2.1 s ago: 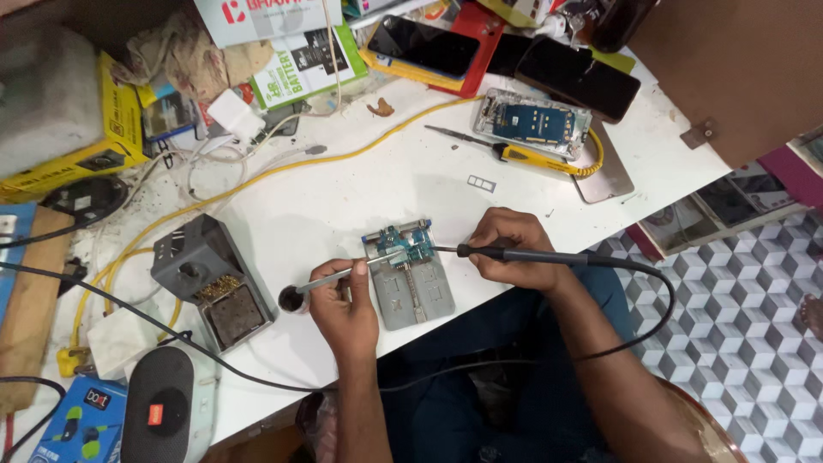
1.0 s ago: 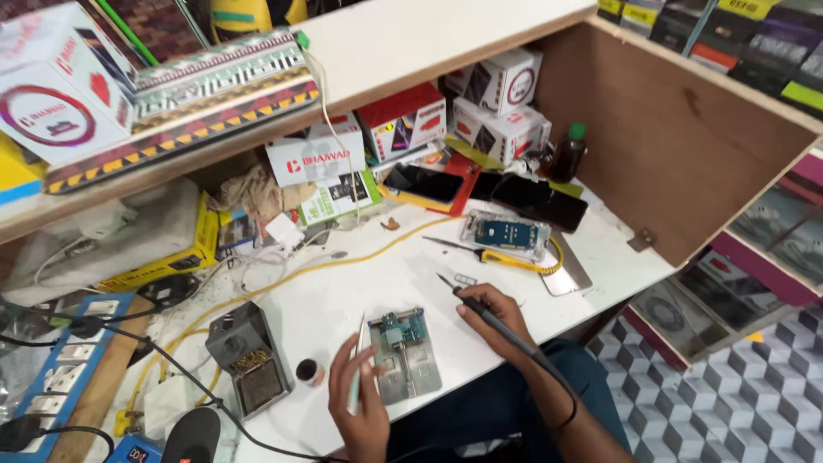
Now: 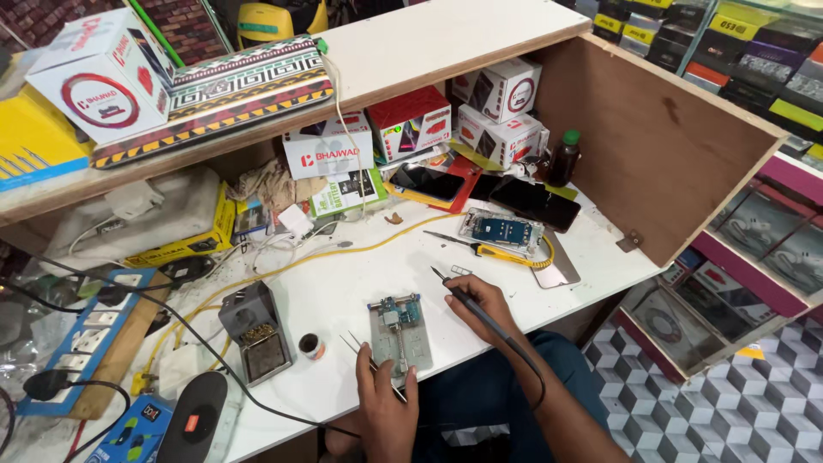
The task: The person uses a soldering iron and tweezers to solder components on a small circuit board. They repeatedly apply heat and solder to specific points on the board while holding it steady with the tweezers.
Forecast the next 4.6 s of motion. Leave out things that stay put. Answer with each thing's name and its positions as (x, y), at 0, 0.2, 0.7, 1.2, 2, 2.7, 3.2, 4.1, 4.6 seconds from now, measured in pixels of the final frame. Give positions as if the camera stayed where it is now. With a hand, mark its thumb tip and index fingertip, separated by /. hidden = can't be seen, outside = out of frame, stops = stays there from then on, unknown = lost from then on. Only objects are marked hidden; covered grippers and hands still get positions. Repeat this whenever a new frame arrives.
black soldering iron: (480, 313) (482, 315) (481, 312) (482, 314) (481, 318) (496, 309) stops
metal tweezers: (373, 365) (377, 366) (366, 349) (352, 327) (356, 346) (354, 337) (356, 337) stops
grey clamp holder with blue circuit board: (400, 334) (400, 335) (400, 333) (403, 330) (395, 322) stops
left hand: (411, 370)/(390, 362) (411, 370)/(393, 363) (399, 367)/(393, 363) (376, 351)/(372, 342) (361, 334)/(360, 317) (365, 330)/(364, 327) (366, 331)/(365, 328) (374, 332)/(373, 328) (373, 332)/(373, 329)
right hand: (449, 300)/(448, 288) (448, 300)/(447, 290) (448, 298)/(448, 285) (451, 299)/(451, 287) (449, 304)/(449, 291) (453, 309)/(451, 308) (448, 313)/(448, 315) stops

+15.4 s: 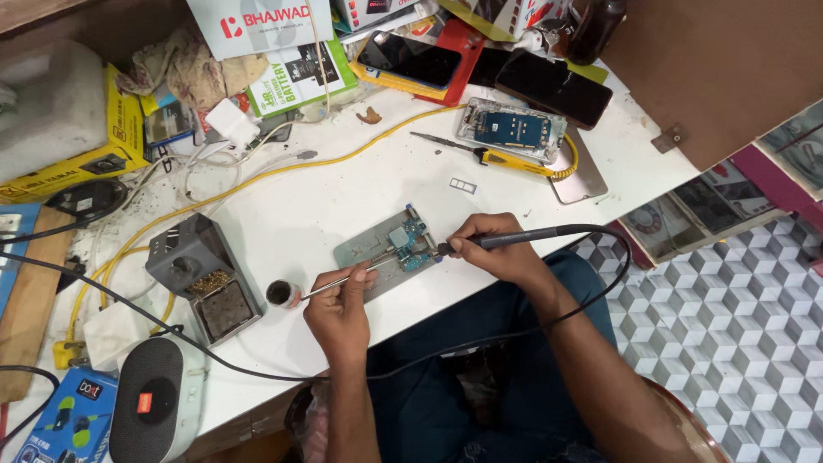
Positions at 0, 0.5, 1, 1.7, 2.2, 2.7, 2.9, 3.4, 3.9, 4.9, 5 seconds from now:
black soldering iron: (512, 238) (510, 238) (510, 236) (512, 253) (513, 258) (512, 263) (512, 264) (512, 263) (513, 262) (509, 258) (510, 255)
right hand: (453, 245)/(457, 249) (450, 246)/(455, 251) (451, 244)/(455, 249) (456, 266)/(449, 253) (458, 267)/(447, 256) (460, 272)/(449, 264) (461, 274)/(448, 265) (460, 271)/(449, 263) (459, 269)/(449, 262) stops

